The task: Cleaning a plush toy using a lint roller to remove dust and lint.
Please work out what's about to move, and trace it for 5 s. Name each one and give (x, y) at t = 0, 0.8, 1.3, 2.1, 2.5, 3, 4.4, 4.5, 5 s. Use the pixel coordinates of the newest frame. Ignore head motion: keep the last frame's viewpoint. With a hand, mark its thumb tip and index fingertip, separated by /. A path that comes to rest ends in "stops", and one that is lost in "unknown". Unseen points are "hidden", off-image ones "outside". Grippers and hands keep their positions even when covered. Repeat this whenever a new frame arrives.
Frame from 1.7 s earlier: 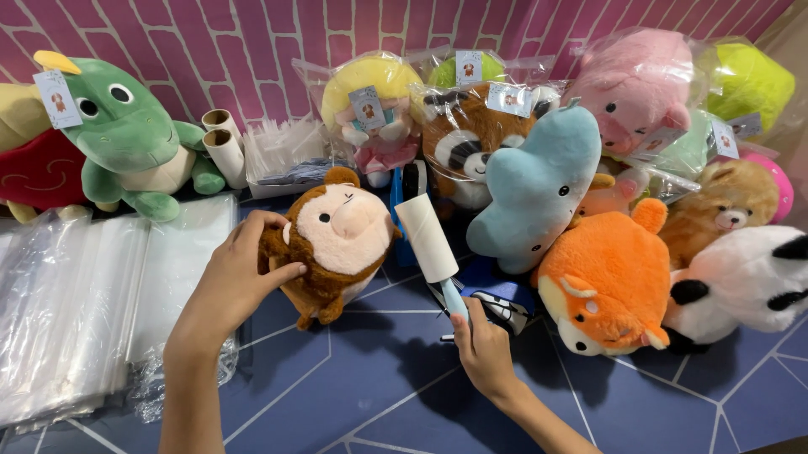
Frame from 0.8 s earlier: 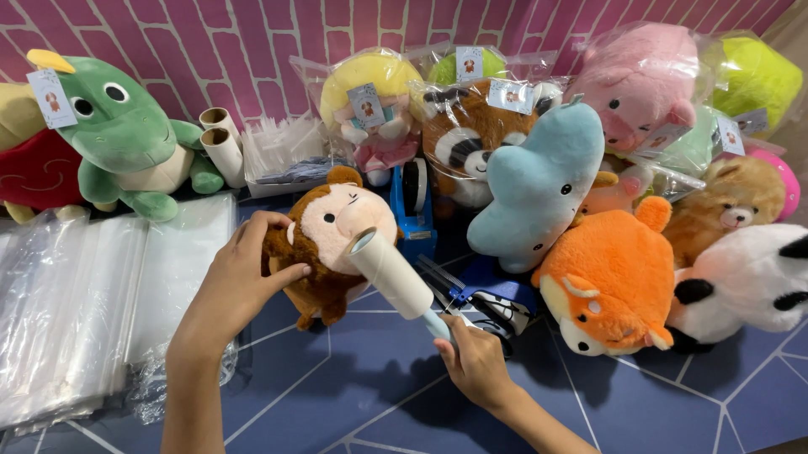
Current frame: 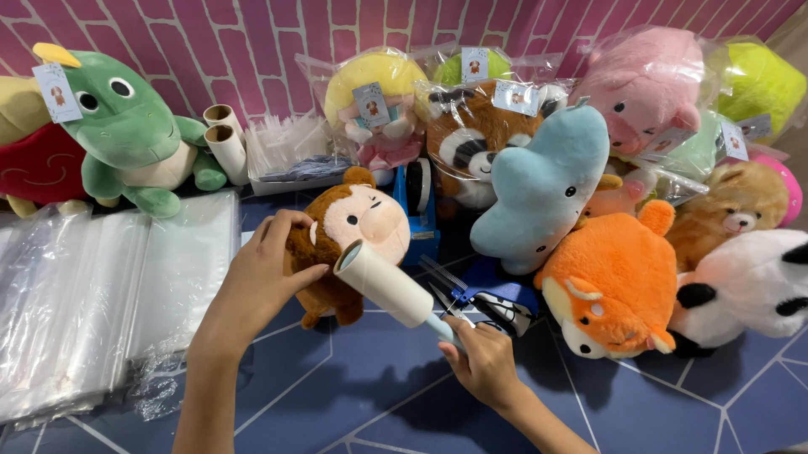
brown monkey plush toy: (346, 243) (350, 245) (348, 245) (338, 241) (334, 241) (333, 239) (339, 233) (338, 233) (331, 230)
lint roller with light blue handle: (395, 291) (413, 271) (387, 300) (392, 289) (411, 274) (409, 275) (423, 262) stops
left hand: (324, 269)/(312, 232) (331, 273)/(322, 234) (326, 271)/(318, 233) (308, 262)/(314, 203) (307, 260)/(316, 213) (348, 273)/(312, 223) (330, 265)/(329, 211) (319, 268)/(330, 213) (350, 253)/(335, 209)
right hand: (442, 344)/(444, 321) (455, 336)/(456, 311) (439, 350)/(440, 323) (439, 350)/(438, 328) (446, 341)/(444, 325) (447, 337)/(446, 322) (453, 331)/(450, 318) stops

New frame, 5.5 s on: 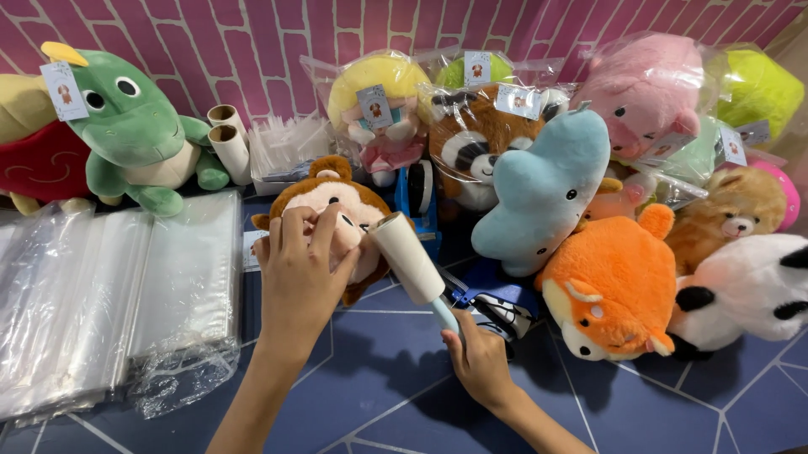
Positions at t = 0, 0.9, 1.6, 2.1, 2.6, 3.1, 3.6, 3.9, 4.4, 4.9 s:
brown monkey plush toy: (328, 232) (348, 233) (351, 235) (352, 238) (350, 241) (354, 241) (353, 242) stops
lint roller with light blue handle: (414, 269) (438, 258) (424, 265) (433, 259) (414, 276) (389, 300) (382, 310) (419, 272) (398, 292) (380, 307)
left hand: (352, 247)/(334, 210) (316, 258)/(351, 239) (344, 242)/(349, 204) (317, 234)/(341, 218) (320, 241)/(341, 222) (320, 246)/(344, 225) (326, 250)/(343, 226) (318, 248)/(346, 228) (315, 247)/(339, 226) (322, 251)/(341, 221)
right hand: (447, 332)/(447, 316) (464, 326)/(460, 312) (456, 331)/(452, 321) (460, 327)/(458, 314) (449, 339)/(451, 317) (436, 353)/(438, 330) (435, 356)/(437, 331) (453, 335)/(454, 314) (442, 348)/(444, 325) (434, 354)/(438, 330)

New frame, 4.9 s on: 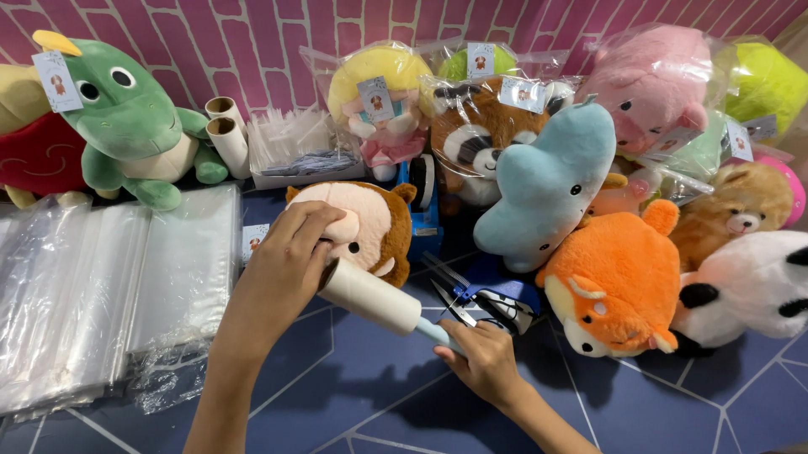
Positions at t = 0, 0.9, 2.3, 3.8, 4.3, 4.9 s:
brown monkey plush toy: (350, 236) (326, 252) (346, 252) (358, 251) stops
lint roller with light blue handle: (383, 303) (412, 278) (417, 277) (404, 297) (429, 267) (436, 258)
left hand: (324, 246)/(343, 216) (302, 251)/(334, 234) (332, 250)/(346, 214) (320, 246)/(346, 225) (335, 248)/(355, 224) (332, 249)/(355, 222)
right hand: (437, 350)/(440, 325) (456, 340)/(456, 318) (456, 339)/(455, 318) (454, 349)/(455, 322) (463, 335)/(462, 311) (468, 323)/(465, 306)

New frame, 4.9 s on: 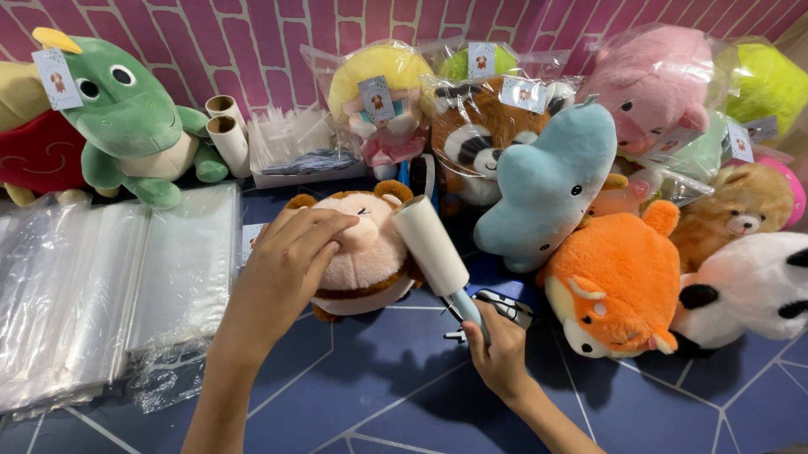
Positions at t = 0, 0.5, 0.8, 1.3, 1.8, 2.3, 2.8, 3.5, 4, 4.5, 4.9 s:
lint roller with light blue handle: (437, 257) (422, 276) (433, 264) (434, 261) (427, 267) (409, 292) (401, 299) (413, 283) (400, 304) (432, 262) (439, 255)
left hand: (332, 247)/(355, 220) (332, 247)/(352, 225) (330, 248)/(354, 224) (334, 248)/(356, 226) (337, 250)/(357, 226) (337, 246)/(357, 229) (335, 247)/(357, 226) (338, 247)/(358, 224) (336, 246)/(351, 237) (359, 248)/(357, 222) (358, 248)/(339, 207)
right hand: (468, 323)/(466, 306) (458, 340)/(459, 318) (466, 328)/(461, 310) (467, 328)/(464, 305) (463, 333)/(462, 308) (454, 347)/(454, 319) (451, 350)/(448, 319) (456, 344)/(454, 323) (453, 354)/(452, 327) (468, 327)/(464, 308) (473, 320)/(470, 305)

